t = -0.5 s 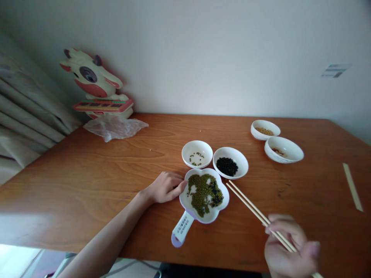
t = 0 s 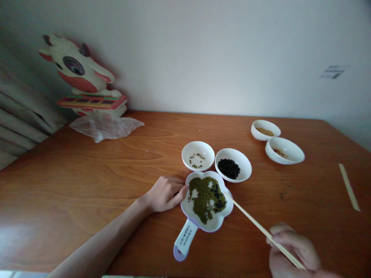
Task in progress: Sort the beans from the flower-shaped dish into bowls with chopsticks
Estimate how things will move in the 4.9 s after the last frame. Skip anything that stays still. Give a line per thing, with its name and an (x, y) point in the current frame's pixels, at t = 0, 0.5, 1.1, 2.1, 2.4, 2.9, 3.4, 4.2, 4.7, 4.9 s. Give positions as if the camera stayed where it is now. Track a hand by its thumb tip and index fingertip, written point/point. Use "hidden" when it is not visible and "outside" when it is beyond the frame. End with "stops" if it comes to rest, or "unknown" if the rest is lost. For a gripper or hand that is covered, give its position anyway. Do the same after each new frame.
pair of wooden chopsticks: (265, 232) (256, 228) (226, 219) (226, 217) (224, 214) (221, 212) (222, 214) (217, 213) (220, 215) (221, 214)
right hand: outside/(278, 245) (306, 255)/(258, 234) (271, 255)/(229, 225) (263, 234)/(230, 229) (273, 248)/(229, 227) (259, 241)/(222, 221) (246, 221)/(225, 222) (244, 225)/(221, 222) (244, 221)/(221, 220) (245, 221)/(222, 220)

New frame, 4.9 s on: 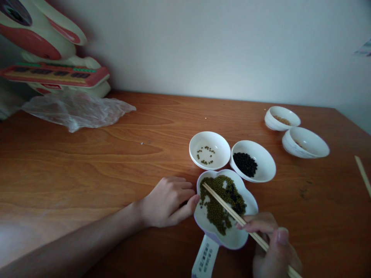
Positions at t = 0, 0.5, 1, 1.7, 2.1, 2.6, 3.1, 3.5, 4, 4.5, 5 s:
pair of wooden chopsticks: (244, 224) (240, 224) (239, 225) (242, 226) (241, 226) (240, 224) (242, 225) (243, 226) (242, 227) (245, 228) (259, 230)
right hand: (280, 236)/(246, 231) (273, 239)/(242, 233) (266, 236)/(241, 236) (272, 240)/(242, 234) (272, 242)/(242, 233) (267, 237)/(242, 235) (273, 233)/(244, 233) (274, 237)/(244, 236) (281, 246)/(243, 237) (283, 242)/(246, 237) outside/(268, 249)

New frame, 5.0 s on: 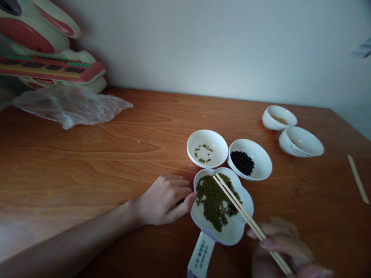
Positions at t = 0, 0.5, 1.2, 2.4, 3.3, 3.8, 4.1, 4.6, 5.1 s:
pair of wooden chopsticks: (254, 226) (257, 215) (243, 224) (247, 228) (241, 224) stops
right hand: (328, 276)/(263, 245) (320, 260)/(260, 223) (317, 274)/(244, 233) (331, 276)/(249, 240) (322, 277)/(242, 235) (306, 263)/(241, 235) (288, 244)/(242, 235) (287, 251)/(240, 235) (285, 241)/(241, 236)

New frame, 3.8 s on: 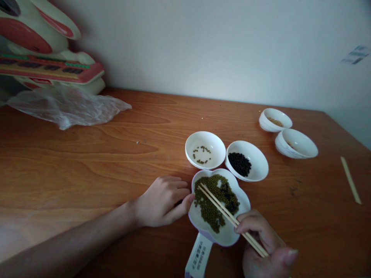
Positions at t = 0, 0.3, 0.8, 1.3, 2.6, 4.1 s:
pair of wooden chopsticks: (238, 224) (238, 224) (236, 223) (237, 224) (251, 221) (241, 223)
right hand: (300, 262)/(238, 236) (284, 244)/(239, 236) (282, 250)/(237, 235) (281, 241)/(238, 237) (308, 259)/(255, 234) (306, 264)/(241, 232)

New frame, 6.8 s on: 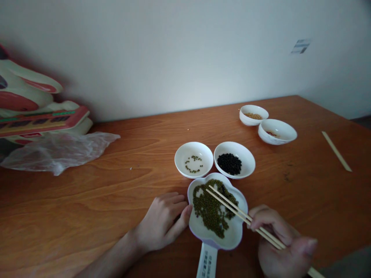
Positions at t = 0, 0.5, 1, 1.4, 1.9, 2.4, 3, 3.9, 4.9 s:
pair of wooden chopsticks: (251, 222) (243, 221) (245, 224) (243, 228) (246, 227) (242, 228) (241, 228) (240, 229) (251, 221)
right hand: (331, 257)/(255, 233) (300, 248)/(242, 230) (280, 229)/(241, 231) (285, 246)/(237, 231) (279, 230)/(238, 231) (275, 233)/(238, 234) (282, 238)/(237, 234) (286, 242)/(239, 237) (322, 258)/(256, 232)

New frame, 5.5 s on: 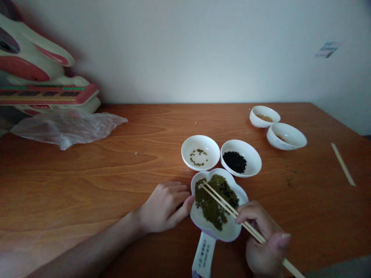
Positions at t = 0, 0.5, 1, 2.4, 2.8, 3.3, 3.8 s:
pair of wooden chopsticks: (242, 221) (244, 223) (248, 227) (245, 224) (245, 224) (246, 225) (251, 225)
right hand: (292, 243)/(238, 227) (297, 245)/(241, 227) (311, 260)/(247, 236) (307, 257)/(244, 232) (299, 247)/(242, 231) (302, 247)/(244, 233) outside/(254, 236)

